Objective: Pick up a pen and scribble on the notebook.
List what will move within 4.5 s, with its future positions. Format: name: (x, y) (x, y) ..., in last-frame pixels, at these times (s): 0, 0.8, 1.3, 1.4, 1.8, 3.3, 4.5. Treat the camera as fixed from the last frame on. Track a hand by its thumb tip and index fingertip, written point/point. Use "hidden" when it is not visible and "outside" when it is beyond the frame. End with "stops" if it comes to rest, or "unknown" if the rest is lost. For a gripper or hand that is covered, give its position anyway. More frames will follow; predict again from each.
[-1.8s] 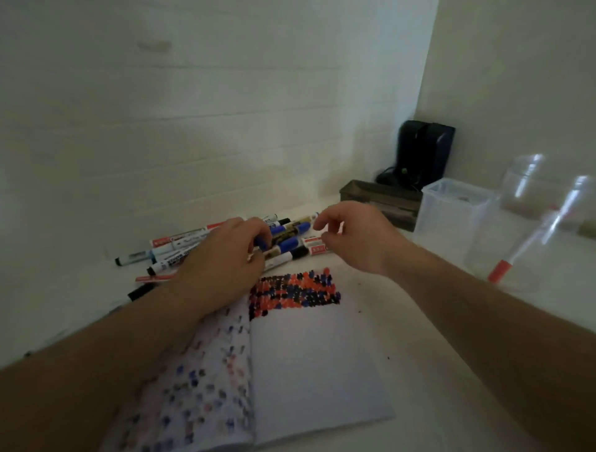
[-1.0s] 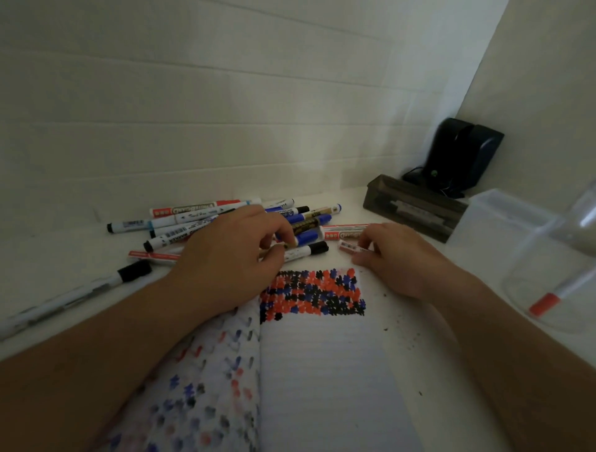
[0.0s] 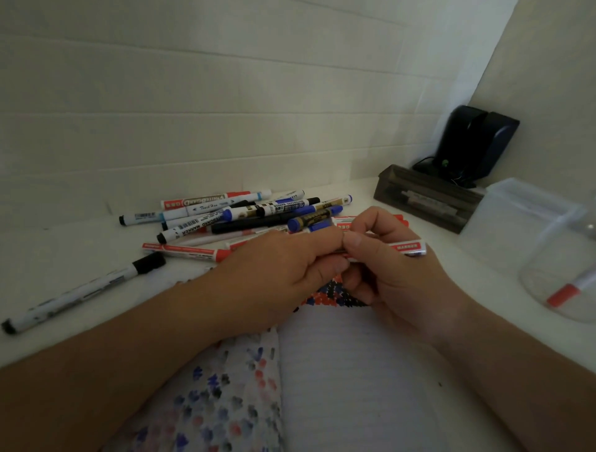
red-capped whiteboard marker: (374, 251) (373, 269) (363, 272) (364, 271) (361, 271) (360, 273) (342, 243)
left hand: (348, 259)/(355, 266) (335, 355)/(321, 275) (331, 353)/(318, 280) (331, 352)/(313, 280) (327, 354)/(305, 288) (328, 352)/(307, 288) (327, 234)/(326, 234)
right hand: (344, 238)/(354, 246) (323, 285)/(337, 277) (318, 282)/(332, 284) (320, 281)/(333, 283) (321, 284)/(330, 285) (319, 285)/(332, 288) (348, 251)/(358, 247)

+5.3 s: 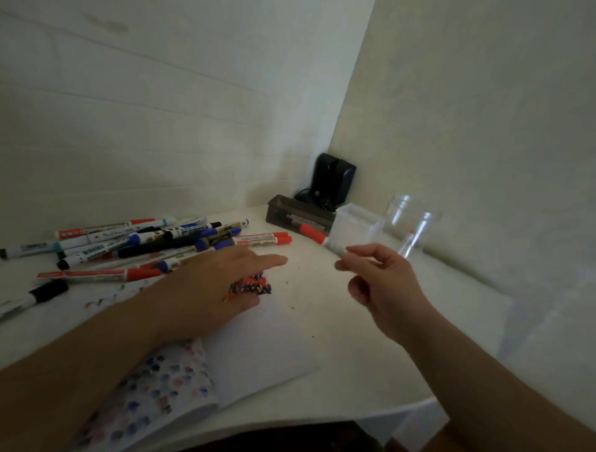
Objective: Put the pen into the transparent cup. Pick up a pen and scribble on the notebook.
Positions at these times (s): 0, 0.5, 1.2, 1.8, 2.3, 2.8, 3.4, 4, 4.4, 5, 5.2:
red-capped whiteboard marker: (332, 245) (438, 208) (382, 254) stops
red-capped whiteboard marker: (262, 241) (262, 241) (266, 245) (262, 243) (271, 253) (277, 262) (263, 270) (264, 272) (263, 271) (264, 271) (282, 248)
left hand: (262, 294)/(288, 257) (242, 290)/(257, 277) (216, 256)/(240, 259) (247, 259)/(247, 242) (251, 267)/(260, 265) (246, 326)/(232, 279) (249, 324)/(230, 289) (248, 325)/(229, 291) (248, 324)/(230, 288) (249, 324)/(235, 284) (250, 318)/(243, 261)
right hand: (349, 256)/(351, 254) (457, 190)/(451, 197) (258, 250)/(261, 239) (256, 242)/(266, 242) (246, 244)/(250, 252) (238, 283)/(246, 280) (235, 287)/(243, 286) (234, 288)/(244, 288) (235, 286)/(245, 287) (236, 287)/(247, 285) (246, 262)/(263, 259)

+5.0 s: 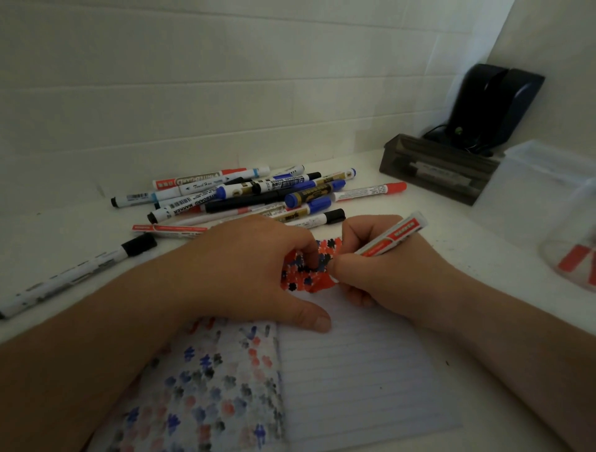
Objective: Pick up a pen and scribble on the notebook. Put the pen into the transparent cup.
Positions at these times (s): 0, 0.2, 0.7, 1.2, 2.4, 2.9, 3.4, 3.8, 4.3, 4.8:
red-capped whiteboard marker: (371, 251) (406, 220) (364, 234) (347, 237) outside outside stops
red-capped whiteboard marker: (370, 191) (370, 191) (370, 191) (370, 191) (370, 191) (370, 191) (386, 201) (368, 216) (377, 235) (394, 247)
left hand: (342, 328)/(329, 259) (344, 321)/(339, 230) (356, 307)/(348, 223) (341, 297)/(324, 235) (354, 291)/(384, 231) (345, 268)/(365, 219) (313, 221)/(339, 208) (322, 227)/(342, 209) (343, 248)/(342, 253) (344, 325)/(329, 259)
right hand: (328, 264)/(343, 266) (344, 233)/(370, 232) (329, 242)/(331, 228) (350, 226)/(319, 220) outside (378, 199)/(379, 161) (372, 177)/(366, 162) (360, 207)/(382, 212) (330, 225)/(361, 239) (339, 259)/(348, 263)

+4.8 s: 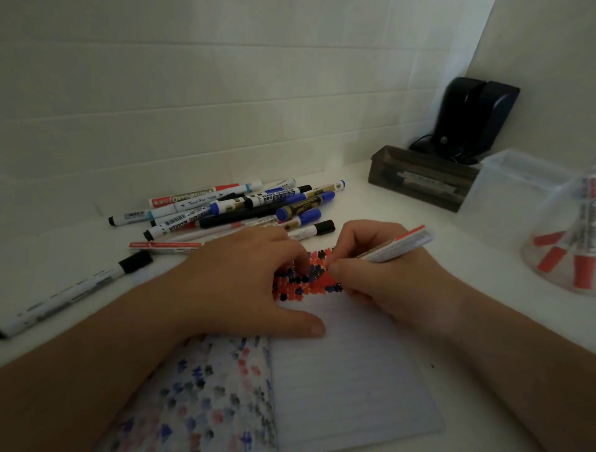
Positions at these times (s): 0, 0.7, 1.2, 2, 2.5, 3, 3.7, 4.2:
red-capped whiteboard marker: (376, 256) (359, 262) (361, 260) (390, 237) (364, 232) (336, 242) (393, 226) outside
left hand: (331, 332)/(318, 269) (330, 332)/(318, 269) (331, 332)/(318, 268) (298, 261)/(312, 232) (298, 256)/(304, 236) (315, 252)/(314, 242) (329, 268)/(359, 207) (326, 287)/(354, 261)
right hand: (326, 269)/(333, 273) (322, 276)/(333, 277) (324, 275)/(334, 277) (338, 252)/(360, 251) (356, 229)/(342, 232) (329, 244)/(325, 238) (386, 224)/(384, 222) outside

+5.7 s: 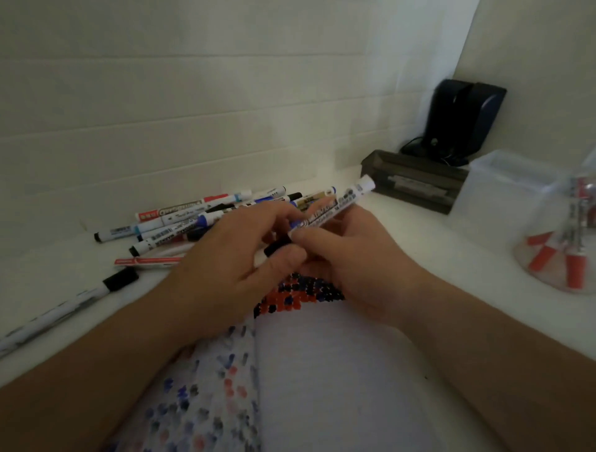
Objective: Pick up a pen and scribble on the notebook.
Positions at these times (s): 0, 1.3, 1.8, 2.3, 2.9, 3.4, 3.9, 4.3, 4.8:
white marker with black cap: (320, 216) (366, 255) (353, 263) (355, 265) (354, 267) (356, 267) (363, 255) (348, 260) (326, 253)
left hand: (303, 246)/(305, 223) (321, 340)/(309, 282) (324, 341)/(310, 284) (330, 337)/(310, 285) (330, 339)/(311, 284) (329, 341)/(313, 284) (331, 336)/(322, 247) (331, 336)/(327, 235) (317, 299)/(307, 249)
right hand: (291, 236)/(292, 224) (314, 269)/(331, 273) (303, 281)/(322, 276) (315, 284)/(331, 286) (316, 285)/(335, 287) (316, 286)/(338, 285) (315, 267)/(335, 271) (316, 273)/(316, 261) (324, 243)/(321, 250)

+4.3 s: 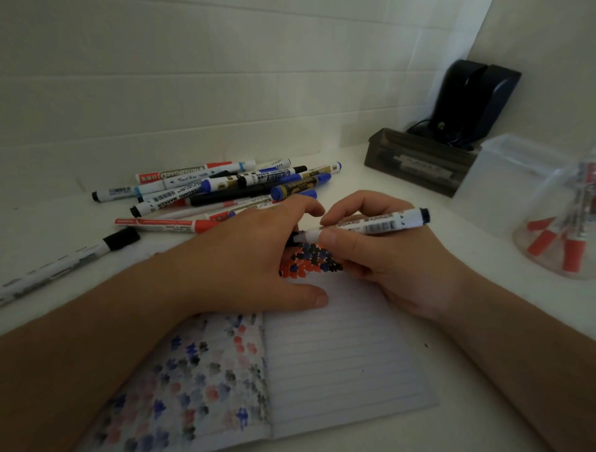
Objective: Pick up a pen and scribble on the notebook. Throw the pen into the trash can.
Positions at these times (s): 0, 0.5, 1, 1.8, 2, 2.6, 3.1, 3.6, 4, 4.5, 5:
white marker with black cap: (359, 227) (336, 220) (330, 230) outside outside outside hidden hidden hidden hidden hidden
gold and black marker with blue cap: (301, 185) (301, 185) (301, 185) (301, 185) (301, 185) (301, 185) (301, 185) (301, 185) (305, 185) (343, 190) (342, 192)
left hand: (338, 301)/(338, 204) (324, 266)/(316, 217) (324, 257)/(312, 234) outside outside outside unknown
right hand: (326, 239)/(326, 228) (336, 210)/(331, 217) (330, 231)/(319, 224) outside outside outside unknown

